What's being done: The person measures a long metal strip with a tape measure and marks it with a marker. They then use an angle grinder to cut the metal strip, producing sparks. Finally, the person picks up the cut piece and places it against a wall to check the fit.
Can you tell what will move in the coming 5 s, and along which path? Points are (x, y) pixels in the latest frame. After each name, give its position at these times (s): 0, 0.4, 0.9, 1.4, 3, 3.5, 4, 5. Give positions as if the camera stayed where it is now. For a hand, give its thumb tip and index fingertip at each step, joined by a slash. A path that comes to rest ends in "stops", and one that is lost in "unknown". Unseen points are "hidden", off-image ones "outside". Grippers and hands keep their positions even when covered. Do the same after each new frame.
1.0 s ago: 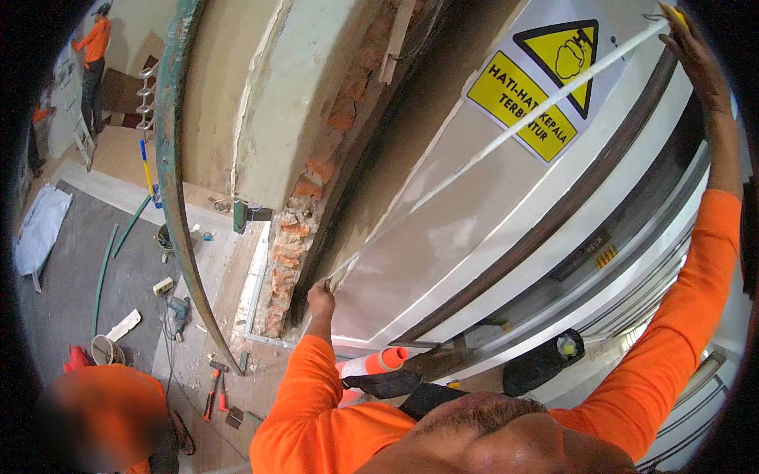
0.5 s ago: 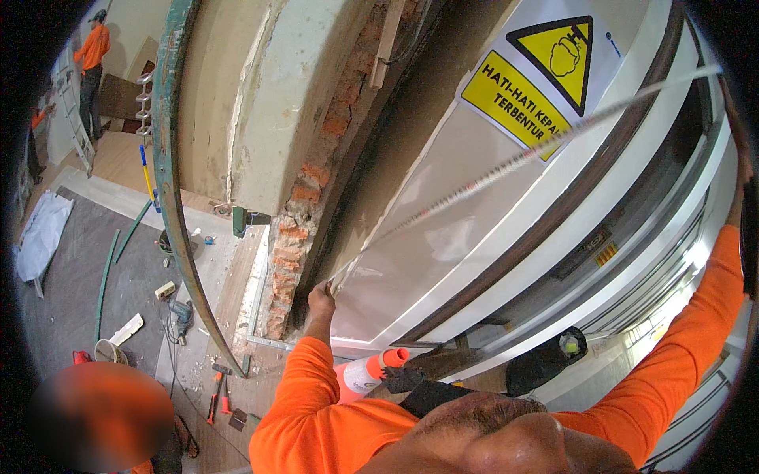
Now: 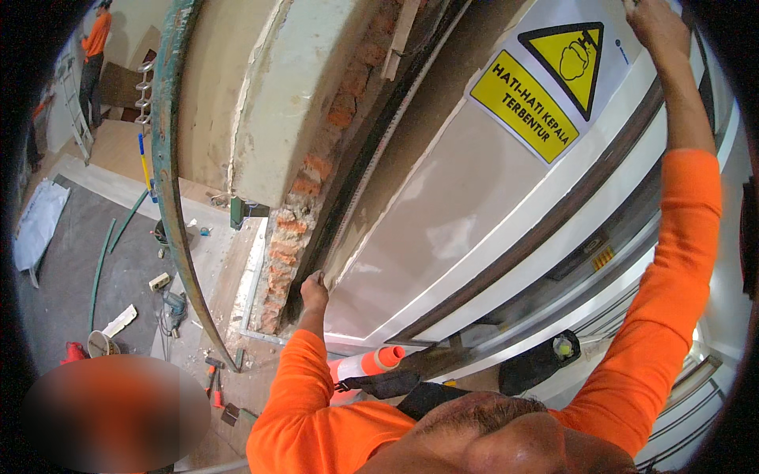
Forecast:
yellow tape measure: (389, 128) (422, 125) (437, 121) (439, 117) (458, 219) (426, 273) (449, 262) (375, 441)
left hand: (320, 274)/(320, 272) (329, 277)/(328, 278) (332, 279)/(334, 279) (332, 281)/(332, 281) (345, 316)/(347, 309) (312, 349)/(309, 344) (329, 407)/(326, 405) (386, 461)/(380, 466)

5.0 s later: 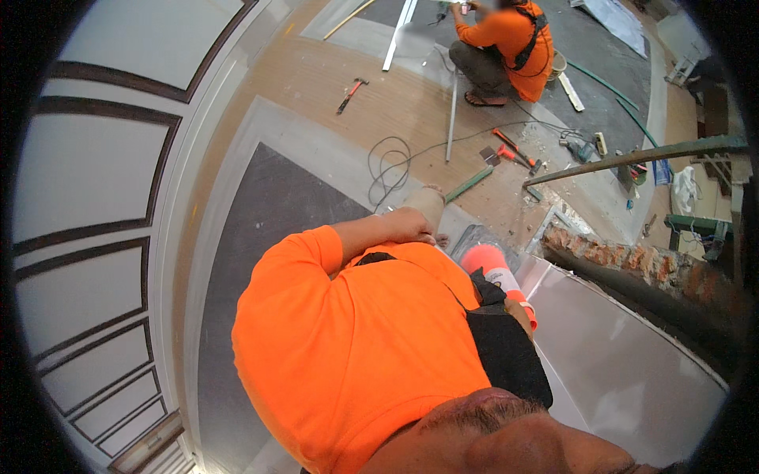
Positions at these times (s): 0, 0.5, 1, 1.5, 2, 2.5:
yellow tape measure: (448, 255) (445, 254) (416, 218) (330, 130) (320, 101) (308, 122)
left hand: (432, 245)/(425, 238) (434, 241)/(428, 234) (384, 185)/(390, 182) (293, 116)/(300, 116) (258, 112)/(260, 116) (243, 98)/(244, 102)
right hand: (473, 269)/(476, 265) (480, 258)/(482, 258) (400, 223)/(401, 212) (320, 134)/(326, 136) (314, 89)/(314, 100) (295, 114)/(304, 120)

